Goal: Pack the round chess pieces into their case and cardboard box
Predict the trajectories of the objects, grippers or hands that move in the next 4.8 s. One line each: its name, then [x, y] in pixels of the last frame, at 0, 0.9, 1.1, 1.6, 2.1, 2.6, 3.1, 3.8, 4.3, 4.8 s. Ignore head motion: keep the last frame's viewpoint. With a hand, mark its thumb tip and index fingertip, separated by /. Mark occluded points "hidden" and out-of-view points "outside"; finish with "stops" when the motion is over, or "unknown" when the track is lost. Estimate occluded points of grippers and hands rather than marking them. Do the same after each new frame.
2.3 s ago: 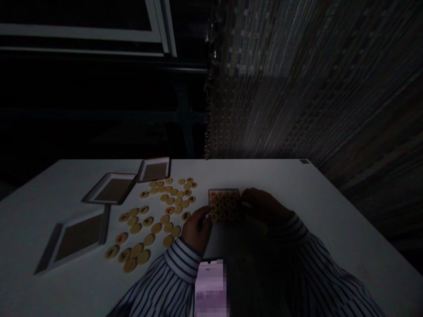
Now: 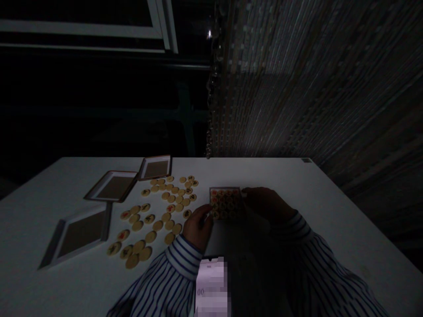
left hand: [209, 216]/[212, 207] [209, 218]/[212, 207] [209, 218]/[212, 208] [208, 219]/[212, 207] [209, 217]/[212, 207] [203, 216]/[205, 209] [170, 222]/[175, 215] [148, 222]/[150, 214] [150, 220]/[151, 215] [149, 219]/[150, 212]
right hand: [246, 198]/[243, 193] [243, 201]/[238, 198] [243, 201]/[238, 198] [243, 202]/[237, 198] [248, 196]/[243, 189] [241, 192]/[237, 187] [219, 196]/[215, 194] [180, 215]/[178, 212] [180, 218]/[175, 213] [182, 218]/[178, 213]

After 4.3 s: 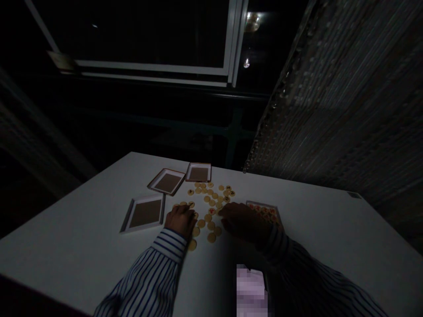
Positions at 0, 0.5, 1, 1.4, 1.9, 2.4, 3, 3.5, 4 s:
round wooden chess piece: hidden hidden [204, 210] [224, 214] [244, 219] [257, 219] hidden hidden hidden
left hand: [194, 217]/[194, 213] [194, 216]/[194, 210] [205, 213]/[203, 206] [225, 217]/[222, 212] [244, 223]/[242, 216] [257, 224]/[256, 218] [262, 223]/[259, 216] [263, 222]/[260, 215] [257, 220]/[257, 214]
right hand: [226, 222]/[220, 216] [228, 222]/[223, 217] [234, 222]/[229, 217] [247, 224]/[239, 215] [258, 223]/[252, 217] [263, 223]/[258, 221] [267, 219]/[263, 219] [266, 218]/[262, 220] [265, 224]/[260, 221]

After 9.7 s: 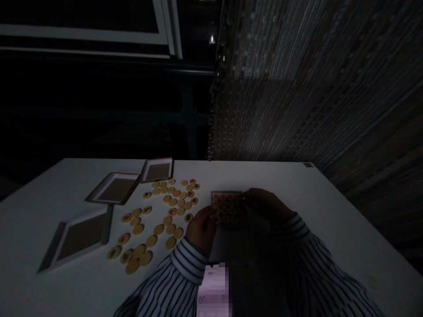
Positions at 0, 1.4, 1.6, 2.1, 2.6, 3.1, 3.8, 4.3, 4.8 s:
left hand: [211, 219]/[216, 210] [213, 219]/[217, 211] [212, 219]/[216, 210] [212, 218]/[216, 210] [209, 214]/[211, 207] [190, 183]/[189, 178] [194, 193]/[198, 188] [195, 199]/[197, 190] [195, 201]/[197, 196]

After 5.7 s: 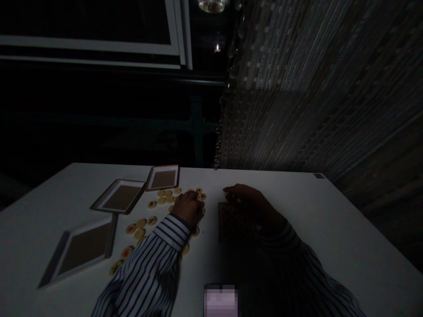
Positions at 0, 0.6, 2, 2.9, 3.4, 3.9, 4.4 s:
round wooden chess piece: [199, 197] [209, 200] [227, 203] [228, 202] [229, 202] hidden hidden
left hand: [202, 214]/[204, 207] [210, 202]/[211, 197] [226, 204]/[229, 200] [225, 201]/[230, 202] [226, 201]/[229, 201] [226, 202]/[231, 201] [228, 203]/[233, 204]
right hand: [230, 197]/[223, 191] [233, 195]/[227, 190] [239, 209]/[233, 205] [239, 208]/[232, 203] [237, 207]/[230, 200] [238, 208]/[231, 203] [237, 209]/[231, 204]

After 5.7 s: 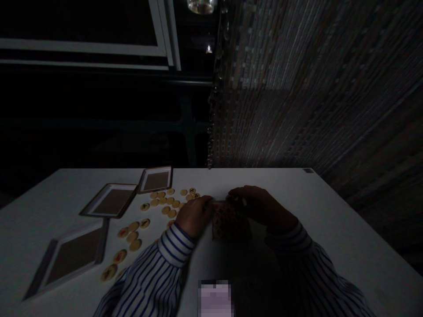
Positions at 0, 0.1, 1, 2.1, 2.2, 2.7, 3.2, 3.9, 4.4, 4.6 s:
left hand: [213, 204]/[214, 199] [213, 207]/[214, 202] [214, 214]/[215, 208] [213, 215]/[214, 207] [212, 215]/[214, 207] [208, 211]/[210, 201] [198, 198]/[199, 192] [180, 201]/[182, 196] [189, 198]/[191, 193] [188, 197]/[190, 193]
right hand: [235, 204]/[229, 196] [236, 205]/[230, 198] [234, 210]/[237, 210] [234, 211]/[238, 211] [234, 211]/[237, 212] [236, 207]/[232, 202] [241, 199]/[233, 192] [226, 195]/[221, 190] [208, 193]/[204, 189] [202, 198]/[199, 191]

